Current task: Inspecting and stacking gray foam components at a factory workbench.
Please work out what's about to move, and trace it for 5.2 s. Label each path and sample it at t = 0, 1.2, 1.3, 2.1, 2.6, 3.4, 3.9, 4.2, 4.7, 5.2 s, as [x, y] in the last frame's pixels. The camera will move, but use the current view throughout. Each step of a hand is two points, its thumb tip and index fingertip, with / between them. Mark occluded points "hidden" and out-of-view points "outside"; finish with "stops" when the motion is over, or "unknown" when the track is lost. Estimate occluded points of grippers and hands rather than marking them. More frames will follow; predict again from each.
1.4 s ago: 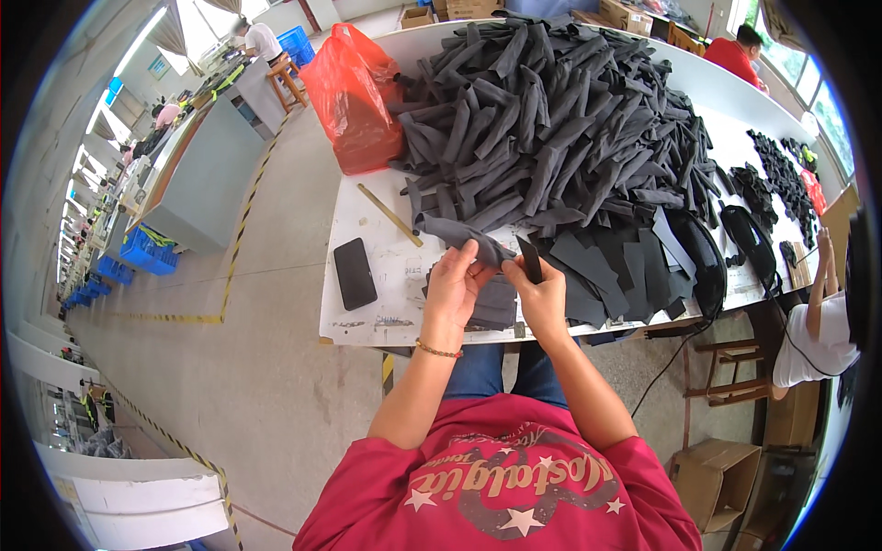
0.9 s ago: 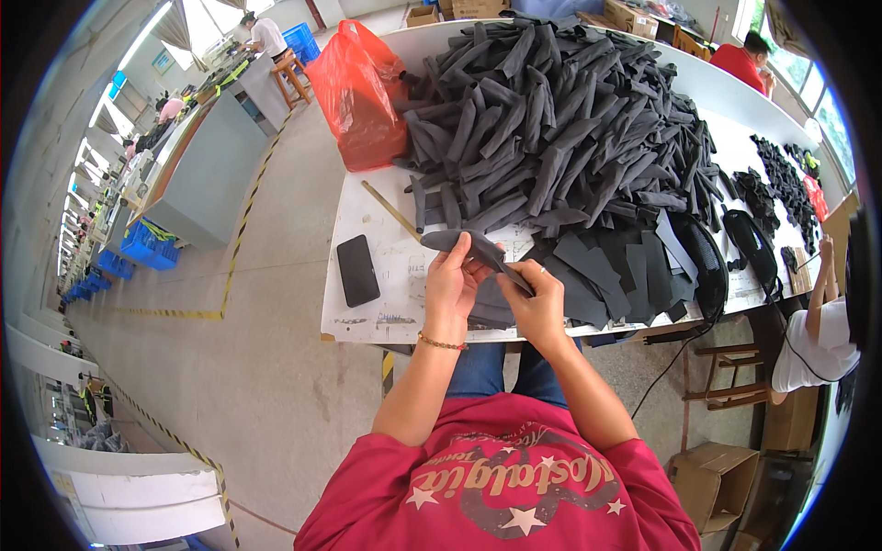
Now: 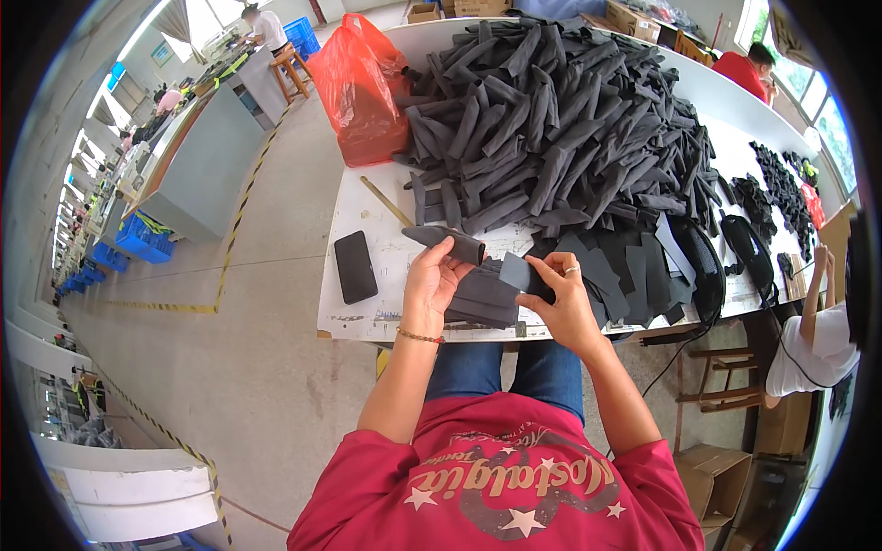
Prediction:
gray fabric sleeve: [445, 242] [452, 245] [453, 245] [447, 241] [446, 250] [457, 263] stops
flat black insert strip: [524, 275] [517, 278] [515, 278] [502, 272] hidden hidden hidden hidden hidden hidden
left hand: [447, 236]/[458, 237] [456, 240]/[465, 235] [458, 240]/[467, 236] [478, 247]/[484, 235] [467, 244]/[487, 245] [454, 238]/[472, 227] [438, 235]/[456, 233] [448, 229]/[465, 240] [467, 248]/[488, 242] [468, 249]/[490, 244]
right hand: [523, 300]/[534, 258] [518, 298]/[525, 272] [519, 294]/[523, 270] [500, 286]/[508, 254] [502, 302]/[508, 285] [507, 306]/[516, 298] [506, 311]/[513, 306] [506, 312]/[516, 308] [504, 304]/[513, 299] [501, 300]/[509, 295]

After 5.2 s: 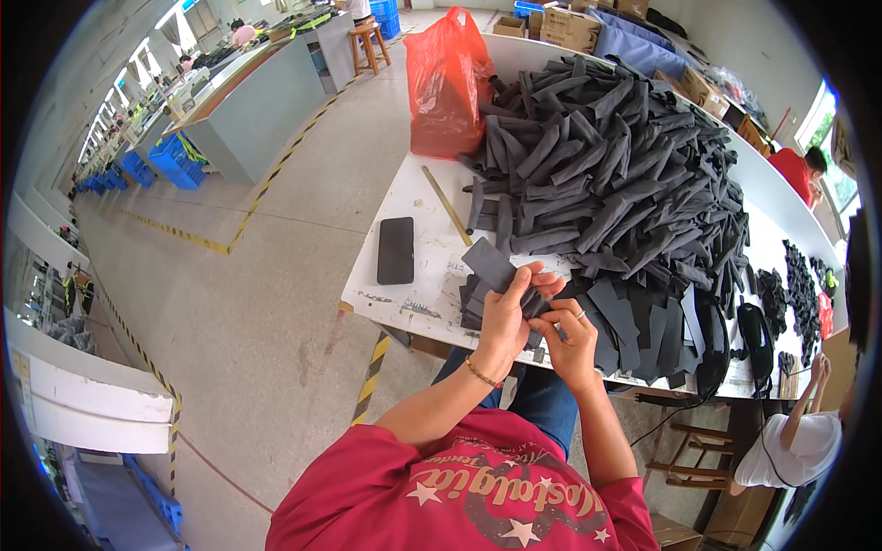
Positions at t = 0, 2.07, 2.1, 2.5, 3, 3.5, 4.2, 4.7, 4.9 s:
gray fabric sleeve: [504, 278] [514, 311] [514, 311] [514, 311] [514, 311] [514, 311] [514, 311] [514, 311] hidden
gray fabric sleeve: [477, 205] [477, 205] [477, 205] [481, 204] [500, 232] [528, 249] [537, 263] [535, 253] [519, 250]
flat black insert strip: hidden [569, 337] [570, 336] [580, 336] [577, 342] [578, 313] [558, 295] [564, 296] [551, 303]
left hand: [521, 266]/[540, 267] [456, 198]/[448, 199] [459, 195]/[447, 194] [461, 202]/[470, 211] [484, 226]/[484, 227] [521, 245]/[521, 245] [529, 254]/[533, 253] [544, 260]/[544, 248] [540, 256]/[553, 257]
right hand: [536, 322]/[544, 319] [570, 343]/[579, 325] [572, 350]/[580, 329] [581, 359]/[587, 341] [578, 354]/[584, 346] [564, 331]/[584, 322] [566, 313]/[571, 296] [555, 308]/[574, 278] [546, 320]/[564, 302]

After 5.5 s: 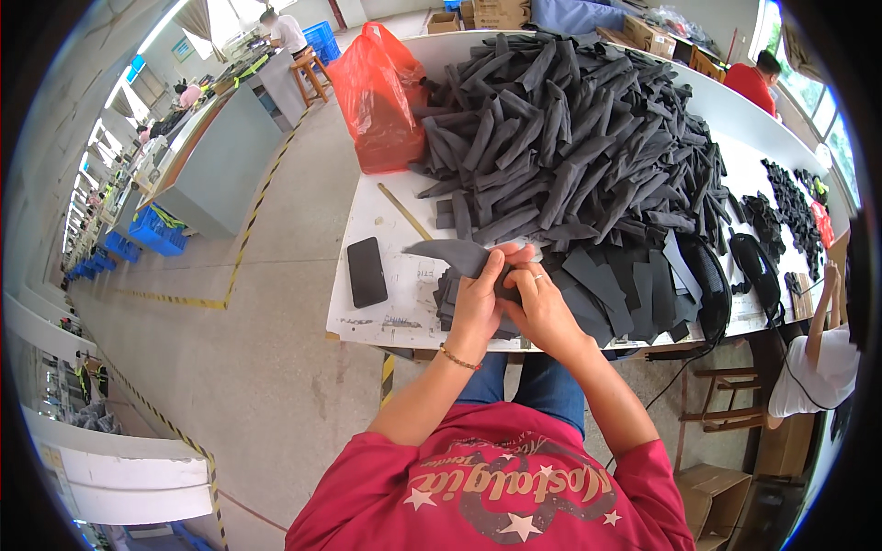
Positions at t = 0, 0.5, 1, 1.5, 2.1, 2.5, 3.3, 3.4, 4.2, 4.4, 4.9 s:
gray fabric sleeve: [463, 258] [463, 257] [471, 258] [468, 264] [466, 260] [467, 286] [492, 296] stops
gray fabric sleeve: [462, 215] [462, 215] [462, 215] [462, 215] [462, 215] [462, 215] [464, 223] [459, 222] [455, 234] [464, 237] [474, 246]
flat black insert strip: hidden hidden hidden hidden hidden hidden [586, 274] [586, 274] [581, 288] [568, 275] [528, 283]
left hand: [495, 249]/[514, 245] [494, 251]/[515, 247] [482, 240]/[501, 233] [485, 249]/[503, 243] [463, 242]/[487, 226] [415, 252]/[429, 245] [472, 225]/[455, 228] [466, 223]/[451, 226] [453, 231]/[458, 230] [463, 230]/[470, 234] [476, 234]/[484, 238]
right hand: [510, 303]/[515, 281] [511, 304]/[518, 283] [526, 294]/[532, 288] [518, 296]/[522, 290] [517, 270]/[518, 274] [508, 291]/[514, 290] [573, 331]/[583, 314] [567, 341]/[574, 321] [595, 303]/[598, 280] [567, 290]/[575, 283] [530, 298]/[537, 270]

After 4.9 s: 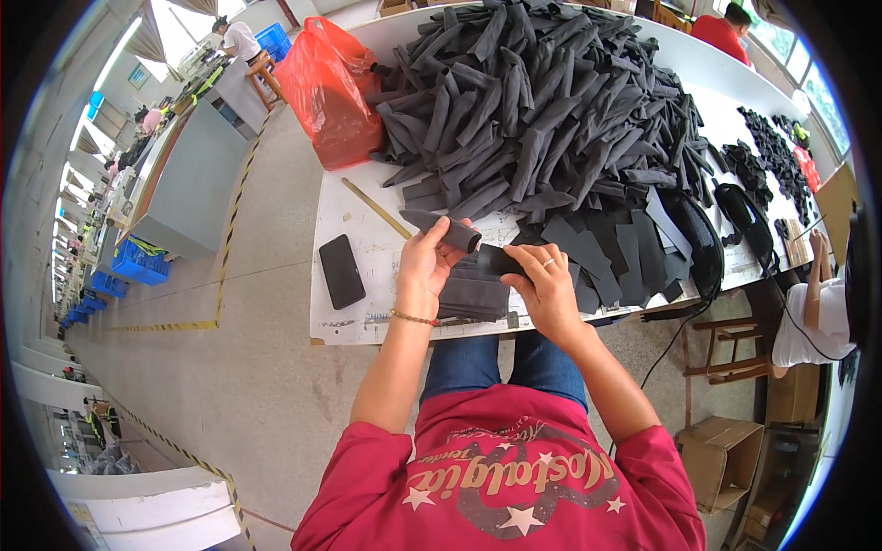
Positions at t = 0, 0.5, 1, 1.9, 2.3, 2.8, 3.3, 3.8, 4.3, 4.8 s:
gray fabric sleeve: [444, 230] [456, 234] [435, 237] [429, 253] [435, 251] [433, 251] [433, 255] [422, 253] [441, 254] [446, 265]
left hand: [443, 218]/[453, 220] [460, 223]/[472, 224] [471, 233]/[489, 228] [452, 242]/[470, 232] [442, 235]/[462, 226] [445, 240]/[466, 228] [438, 239]/[460, 228] [427, 238]/[448, 223] [393, 244]/[411, 222] [390, 245]/[402, 234]
right hand: [507, 278]/[510, 248] [509, 264]/[511, 242] [499, 286]/[504, 264] [495, 290]/[499, 275] [492, 291]/[497, 283] [489, 287]/[494, 281] [485, 295]/[489, 279] [484, 250]/[479, 253] [477, 278]/[486, 265] [488, 277]/[491, 266]

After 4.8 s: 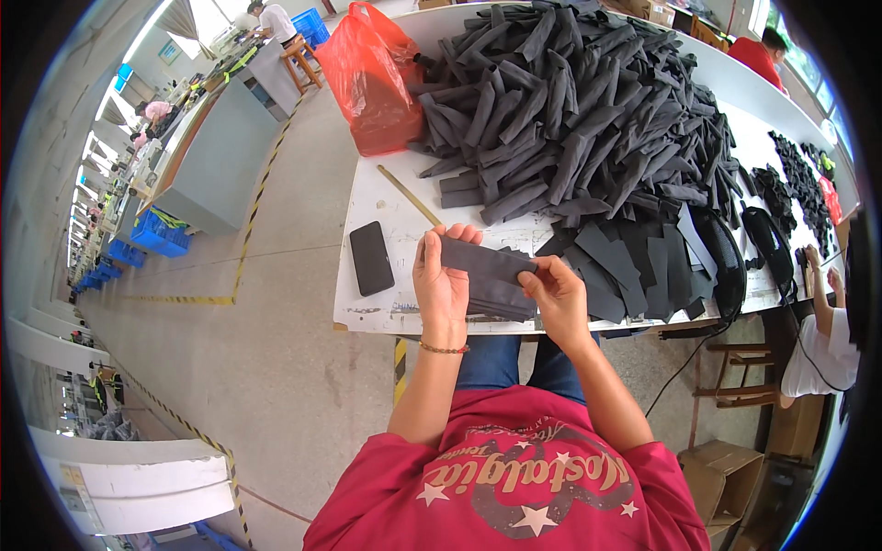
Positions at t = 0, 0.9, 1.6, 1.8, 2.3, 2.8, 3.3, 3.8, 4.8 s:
gray fabric sleeve: [480, 262] [478, 270] [496, 274] [508, 248] [499, 277] [499, 277] [499, 277] [499, 277] hidden
gray fabric sleeve: [514, 201] [514, 201] [514, 201] [514, 201] [514, 201] [518, 213] [468, 203] [458, 225] [455, 242]
flat black insert strip: hidden hidden hidden hidden [569, 291] [574, 303] [551, 258] [521, 269] [518, 273]
left hand: [428, 236]/[441, 227] [435, 236]/[453, 228] [446, 247]/[450, 241] [440, 244]/[436, 238] [454, 234]/[447, 225] [507, 215]/[505, 209] [466, 201]/[468, 202] [468, 215]/[471, 219] [492, 237]/[505, 231]
right hand: [522, 277]/[524, 267] [521, 272]/[517, 273] [532, 281]/[539, 269] [545, 262]/[551, 251] [571, 293]/[579, 274] [583, 325]/[582, 309] [546, 278]/[562, 265] [528, 292]/[531, 264] [522, 296]/[527, 277]

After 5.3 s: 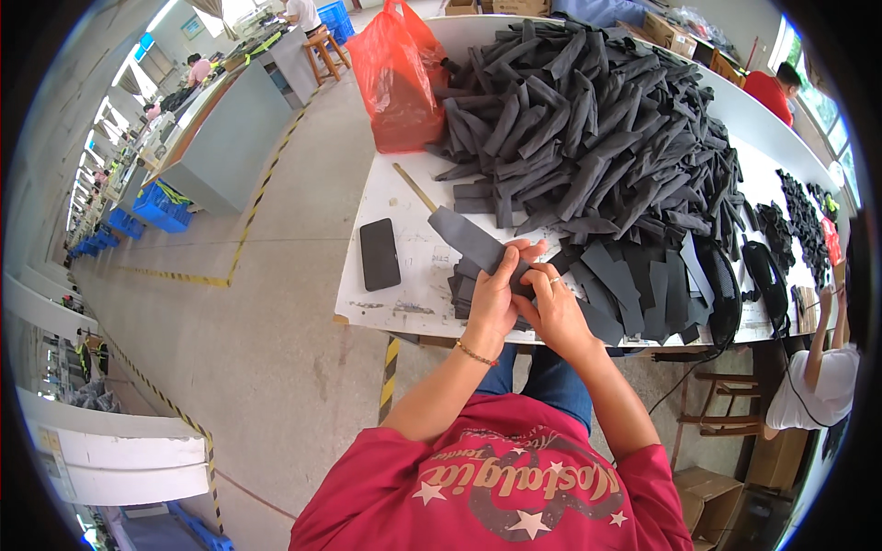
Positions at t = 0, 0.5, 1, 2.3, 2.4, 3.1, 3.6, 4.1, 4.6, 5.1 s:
gray fabric sleeve: [477, 245] [486, 255] [483, 258] [505, 276] [503, 276] [519, 286] [519, 286] [519, 286] [519, 286] hidden
gray fabric sleeve: [503, 205] [503, 205] [503, 205] [503, 205] [503, 205] [483, 202] [517, 217] [522, 226] [520, 231] [493, 238]
flat black insert strip: hidden hidden hidden hidden hidden [589, 285] [571, 281] [559, 268] [567, 269] hidden
left hand: [510, 249]/[526, 244] [494, 236]/[511, 229] [497, 243]/[513, 236] [458, 222]/[459, 220] [453, 220]/[453, 217] [477, 200]/[476, 202] [517, 215]/[519, 214] [520, 215]/[526, 215] [534, 229]/[532, 222] [522, 235]/[540, 234]
right hand: [520, 302]/[529, 282] [534, 298]/[541, 290] [527, 296]/[534, 288] [545, 283]/[552, 283] [544, 289]/[554, 286] [603, 290]/[601, 281] [562, 302]/[579, 286] [568, 285]/[575, 267] [557, 281]/[577, 250] [540, 297]/[555, 275]

